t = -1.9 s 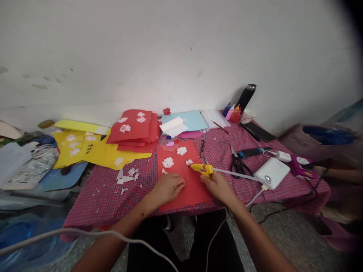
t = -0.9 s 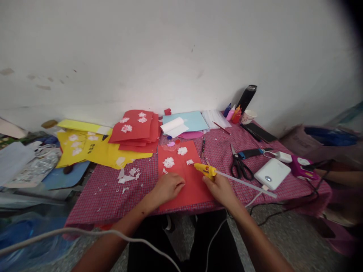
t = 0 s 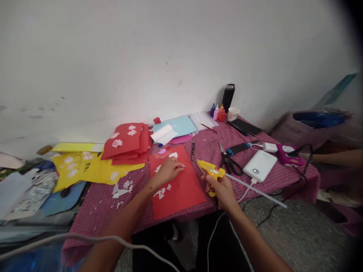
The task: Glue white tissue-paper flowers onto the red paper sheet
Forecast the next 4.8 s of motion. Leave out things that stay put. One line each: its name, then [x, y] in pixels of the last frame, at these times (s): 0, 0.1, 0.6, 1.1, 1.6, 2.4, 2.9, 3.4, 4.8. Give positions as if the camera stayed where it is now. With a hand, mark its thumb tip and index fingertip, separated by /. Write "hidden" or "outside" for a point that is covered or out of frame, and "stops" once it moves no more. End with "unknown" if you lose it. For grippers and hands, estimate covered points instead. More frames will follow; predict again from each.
yellow hot glue gun: [213, 171] [212, 171] [212, 172] [211, 172] [211, 172] [204, 173] stops
left hand: [183, 168]/[184, 169] [183, 168]/[184, 169] [183, 168]/[184, 169] [180, 170]/[184, 168] [182, 168]/[181, 171] [180, 167]/[181, 169] [181, 168]/[181, 170] [182, 170]/[182, 170] [171, 169]/[178, 165]
right hand: [207, 176]/[204, 178] [206, 176]/[203, 178] [205, 176]/[203, 178] [205, 177]/[202, 179] [205, 177]/[202, 179] [200, 179]/[200, 175] stops

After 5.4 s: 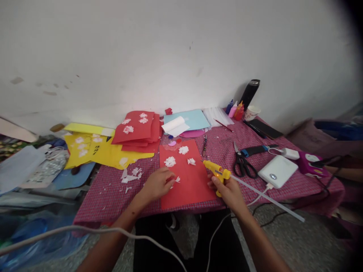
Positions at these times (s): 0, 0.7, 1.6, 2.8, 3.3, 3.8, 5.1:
white tissue-paper petal: [178, 180] [177, 174] [191, 166] [191, 164] [191, 164] hidden hidden
left hand: [174, 179]/[174, 181] [177, 174]/[177, 178] [189, 166]/[191, 167] [185, 165]/[190, 161] [184, 169]/[190, 168] [178, 170]/[183, 170] [170, 182]/[169, 184]

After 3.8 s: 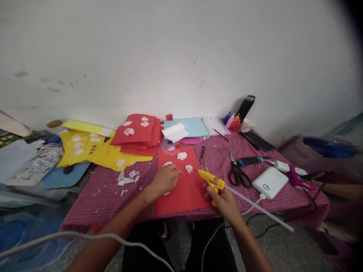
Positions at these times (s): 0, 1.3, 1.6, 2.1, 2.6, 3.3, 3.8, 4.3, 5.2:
yellow hot glue gun: [213, 181] [214, 182] [214, 187] [192, 183] [191, 181] [193, 179] [193, 180] [199, 180] [215, 180]
white tissue-paper petal: hidden [169, 186] [179, 178] [179, 175] [179, 175] [179, 175] [179, 175] [179, 175] [186, 169]
left hand: [176, 175]/[181, 175] [168, 187]/[166, 189] [178, 177]/[176, 180] [176, 175]/[176, 176] [176, 175]/[177, 176] [177, 175]/[177, 176] [177, 175]/[177, 176] [177, 174]/[177, 175] [181, 170]/[180, 173]
right hand: [208, 186]/[205, 185] [209, 187]/[206, 185] [208, 194]/[210, 186] [190, 188]/[192, 183] [190, 186]/[191, 181] [190, 185]/[193, 179] [192, 186]/[194, 180] [194, 185]/[198, 179] [210, 184]/[206, 186]

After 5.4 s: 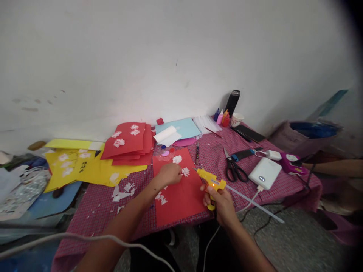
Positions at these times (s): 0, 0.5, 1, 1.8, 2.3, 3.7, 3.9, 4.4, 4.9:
white tissue-paper petal: hidden hidden hidden hidden [163, 200] [176, 173] [175, 178] stops
left hand: [178, 175]/[178, 178] [180, 174]/[179, 177] [179, 176]/[180, 179] [165, 177]/[165, 179] [163, 205]/[158, 207] [176, 175]/[178, 174] [174, 178]/[177, 177] [179, 185]/[171, 180] [173, 179]/[172, 182]

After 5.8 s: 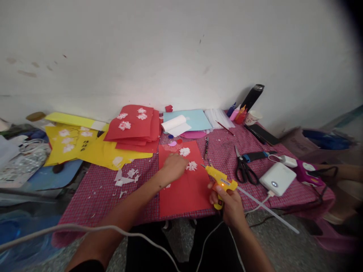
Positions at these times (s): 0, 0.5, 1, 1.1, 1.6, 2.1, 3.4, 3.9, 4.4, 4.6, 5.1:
yellow hot glue gun: [222, 181] [223, 181] [223, 181] [223, 181] [223, 181] [223, 181] [188, 149] [187, 151] [188, 150] stops
left hand: [183, 165]/[184, 167] [185, 165]/[185, 167] [187, 168]/[184, 170] [187, 168]/[184, 171] [188, 167]/[185, 170] [179, 166]/[181, 165] [178, 178]/[177, 180] stops
right hand: [217, 186]/[214, 186] [218, 186]/[213, 187] [217, 186]/[213, 186] [217, 186]/[213, 186] [217, 186]/[212, 187] [217, 186]/[214, 186] [195, 153]/[198, 155] [194, 156]/[196, 156] [194, 155]/[197, 155] [194, 155]/[197, 155] [198, 154]/[199, 154]

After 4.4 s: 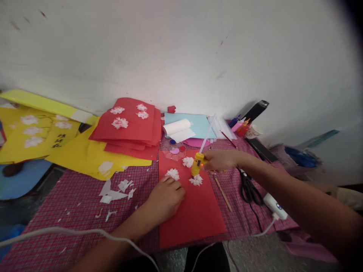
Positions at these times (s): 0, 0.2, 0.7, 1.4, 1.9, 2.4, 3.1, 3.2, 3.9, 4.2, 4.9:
yellow hot glue gun: [198, 164] [198, 163] [200, 162] [230, 172] [237, 198] [241, 202] stops
white tissue-paper petal: hidden hidden hidden hidden hidden [175, 200] [191, 173] [191, 173] [193, 176] stops
left hand: [183, 197]/[181, 198] [183, 197]/[181, 198] [182, 196]/[181, 198] [169, 175]/[174, 173] [175, 199]/[171, 201] [174, 198]/[172, 201] [189, 173]/[190, 175] [189, 173]/[190, 174] [189, 175]/[191, 176] [187, 175]/[189, 177] [188, 175]/[188, 178]
right hand: [206, 171]/[209, 172] [205, 171]/[209, 171] [209, 169]/[211, 171] [227, 180]/[225, 185] [235, 203]/[227, 204] [240, 205]/[229, 206] stops

